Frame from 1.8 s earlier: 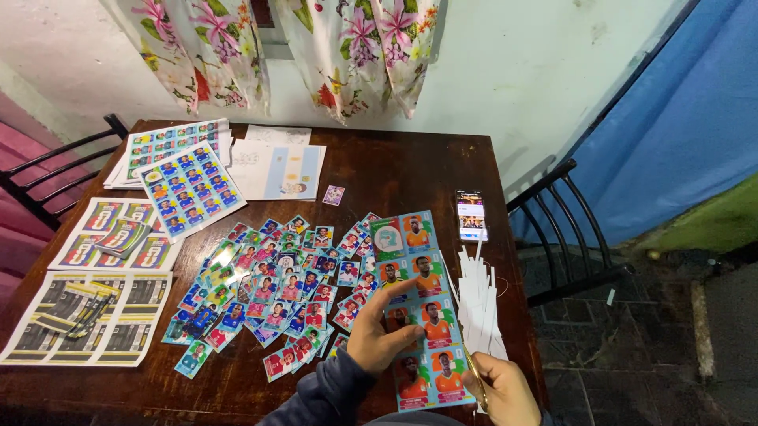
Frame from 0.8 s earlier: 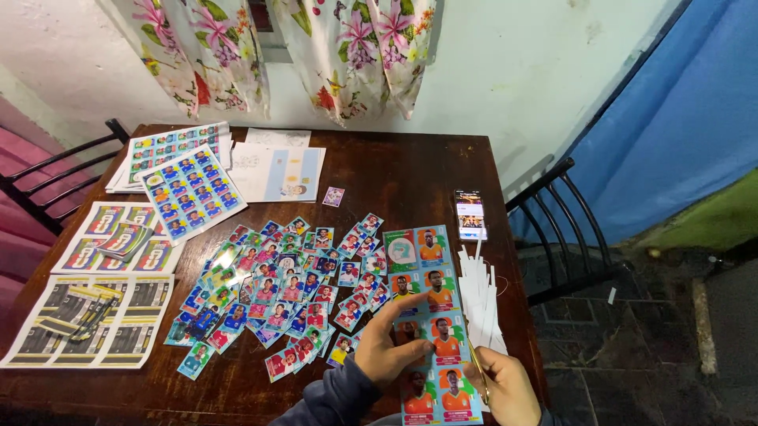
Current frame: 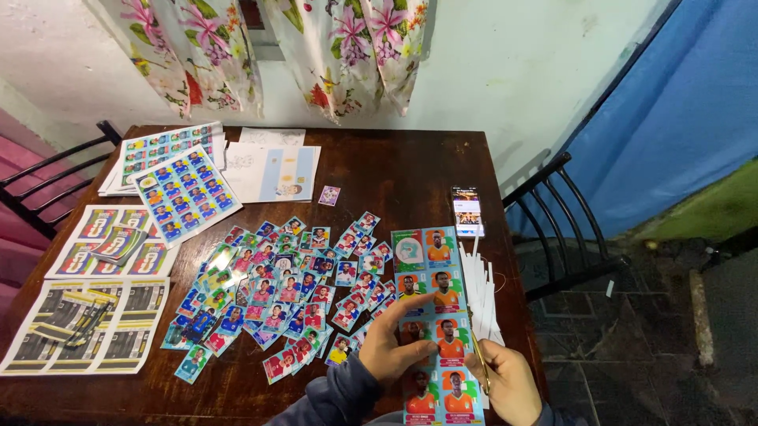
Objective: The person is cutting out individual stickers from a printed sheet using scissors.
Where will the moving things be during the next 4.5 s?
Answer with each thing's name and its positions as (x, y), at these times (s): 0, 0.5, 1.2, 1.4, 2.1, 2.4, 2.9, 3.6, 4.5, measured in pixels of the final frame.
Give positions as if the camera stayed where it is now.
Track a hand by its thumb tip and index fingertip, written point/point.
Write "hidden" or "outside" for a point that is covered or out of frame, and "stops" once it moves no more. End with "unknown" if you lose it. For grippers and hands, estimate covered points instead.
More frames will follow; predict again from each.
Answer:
gold-handled scissors: (475, 341) (476, 337) (487, 337) (490, 337) (499, 335) (504, 334) (492, 304) (430, 322) (434, 321)
sticker sheet with green team emblem: (432, 324) (435, 326) (447, 330) (451, 332) (460, 334) (466, 334) (420, 289) (319, 230) (390, 212)
left hand: (434, 349)/(430, 297) (435, 350)/(432, 298) (446, 354)/(447, 304) (450, 355)/(451, 305) (458, 357)/(460, 306) (463, 357)/(467, 307) (422, 312)/(415, 287) (344, 292)/(324, 253) (403, 284)/(391, 235)
right hand: (465, 355)/(457, 359) (467, 348)/(457, 354) (479, 350)/(471, 358) (481, 352)/(475, 357) (489, 348)/(480, 354) (494, 346)/(489, 355) (474, 340)/(475, 339) (436, 362)/(442, 368) (444, 356)/(443, 371)

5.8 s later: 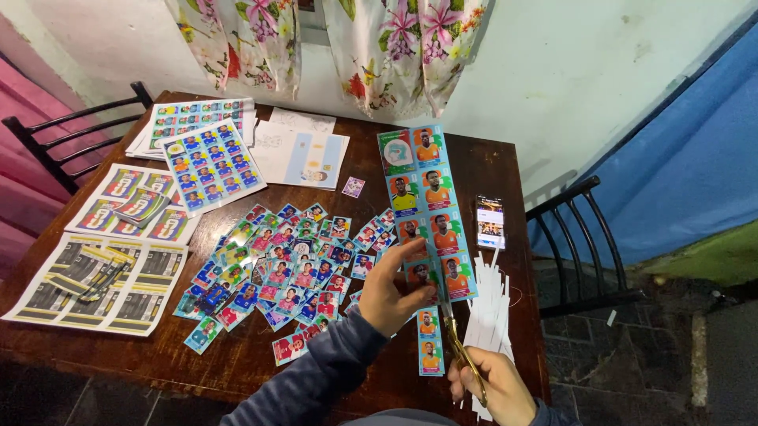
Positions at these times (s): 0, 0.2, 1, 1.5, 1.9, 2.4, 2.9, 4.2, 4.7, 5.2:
gold-handled scissors: (450, 324) (450, 324) (447, 325) (443, 332) (445, 349) (448, 348) (446, 352) (445, 355) (440, 351) (441, 345)
sticker sheet with green team emblem: (426, 215) (425, 217) (419, 227) (411, 237) (408, 250) (410, 255) (416, 268) (414, 276) (408, 293) (404, 299)
strip of orange-shirt player stickers: hidden hidden hidden hidden hidden hidden hidden (434, 269) (433, 283) (431, 285)
left hand: (431, 290)/(424, 240) (431, 290)/(423, 241) (428, 292)/(418, 244) (406, 274)/(397, 230) (401, 285)/(389, 242) (404, 292)/(394, 246) (409, 303)/(401, 258) (414, 315)/(404, 270) (401, 301)/(393, 266) (399, 303)/(395, 269)
right hand: (459, 366)/(454, 381) (457, 368)/(454, 381) (451, 372)/(454, 385) (458, 380)/(459, 395) (491, 367)/(457, 405) (492, 362)/(459, 398) (470, 367)/(454, 389) (443, 380)/(446, 394) (447, 379)/(446, 396) (460, 360)/(455, 393)

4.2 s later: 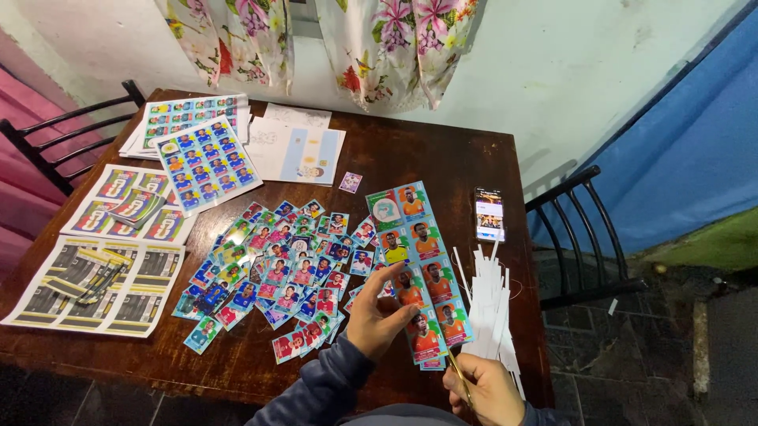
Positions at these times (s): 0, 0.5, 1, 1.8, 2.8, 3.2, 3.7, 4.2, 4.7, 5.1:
gold-handled scissors: (447, 348) (442, 344) (443, 338) (449, 338) (446, 335) (450, 332) (450, 330) (449, 329) (450, 332) (454, 325)
sticker sheet with green team emblem: (415, 270) (409, 287) (404, 293) (422, 304) (419, 320) (428, 323) (427, 324) (426, 324) (426, 324) (433, 330)
strip of orange-shirt player stickers: (435, 263) (434, 276) (432, 278) (449, 290) (445, 290) (452, 292) (449, 290) (447, 288) (444, 283) (457, 288)
left hand: (415, 309)/(404, 264) (402, 295)/(393, 260) (400, 298)/(395, 263) (420, 308)/(413, 273) (408, 296)/(404, 259) (418, 303)/(415, 264) (417, 303)/(414, 264) (418, 304)/(414, 265) (418, 305)/(414, 266) (425, 311)/(422, 273)
right hand: (446, 373)/(448, 386) (449, 372)/(449, 389) (462, 353)/(458, 386) (444, 357)/(438, 365) (445, 357)/(436, 366) (450, 349)/(439, 362) (450, 349)/(437, 358) (448, 352)/(438, 361) (446, 355)/(441, 364) (450, 346)/(440, 354)

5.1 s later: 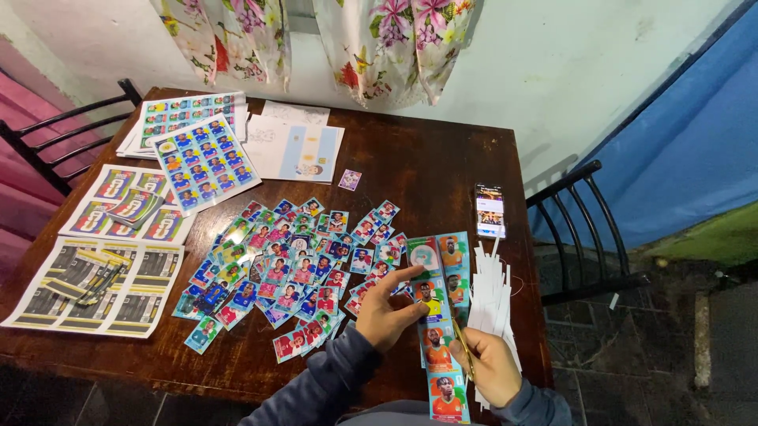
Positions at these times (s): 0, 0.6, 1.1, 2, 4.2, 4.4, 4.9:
gold-handled scissors: (455, 322) (459, 324) (458, 326) (458, 278) (404, 236) (410, 266) (446, 283)
sticker sheet with green team emblem: (434, 327) (437, 329) (437, 331) (365, 295) (298, 262) (317, 274) (363, 269)
strip of orange-shirt player stickers: (457, 284) (460, 271) (458, 274) (420, 262) stops
left hand: (426, 308)/(422, 270) (430, 312)/(428, 273) (430, 313)/(429, 276) (358, 288)/(345, 247) (304, 291)/(312, 282) (325, 300)/(330, 293) (368, 309)/(372, 288)
right hand: (451, 343)/(441, 350) (454, 345)/(445, 352) (453, 346)/(446, 352) (453, 309)/(451, 317) (383, 308)/(385, 303) (394, 317)/(398, 314) (442, 328)/(440, 326)

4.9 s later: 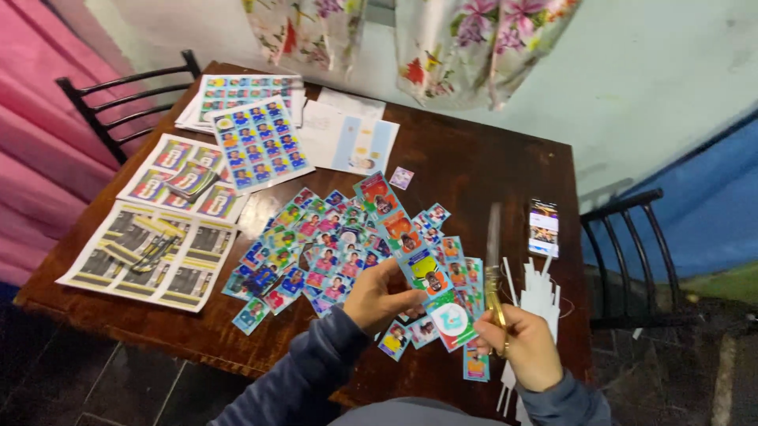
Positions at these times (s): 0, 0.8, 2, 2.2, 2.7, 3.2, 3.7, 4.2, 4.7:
gold-handled scissors: (493, 282) (533, 351) (545, 344) (544, 343) (550, 347) (545, 346) (544, 345) (543, 344) (591, 334)
sticker sheet with green team emblem: (415, 258) (522, 231) (543, 229) (544, 226) (550, 230) (550, 234) (553, 235) (551, 233) (557, 240)
left hand: (422, 296)/(425, 277) (526, 306)/(521, 258) (548, 308)/(546, 258) (547, 307)/(544, 259) (551, 311)/(549, 261) (551, 315)/(548, 265) (552, 315)/(550, 266) (552, 313)/(549, 264) (551, 321)/(551, 271)
right hand: (485, 324)/(481, 323) (533, 402)/(530, 408) (547, 394)/(535, 402) (543, 393)/(536, 401) (551, 395)/(541, 404) (539, 395)/(539, 406) (535, 393)/(540, 408) (528, 393)/(536, 405) (552, 367)/(558, 368)

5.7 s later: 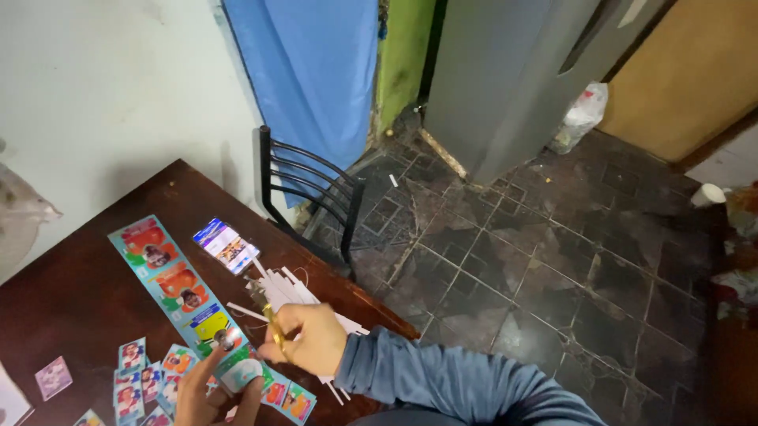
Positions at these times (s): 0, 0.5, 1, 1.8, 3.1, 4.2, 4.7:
gold-handled scissors: (265, 308) (261, 315) (200, 377) outside outside outside outside
sticker sheet with green team emblem: (189, 302) (150, 333) outside outside outside outside outside
left hand: (258, 378)/(226, 344) (237, 391)/(202, 368) outside outside outside outside outside
right hand: (263, 353)/(275, 342) (269, 365)/(274, 352) (247, 410)/(254, 398) outside outside outside outside

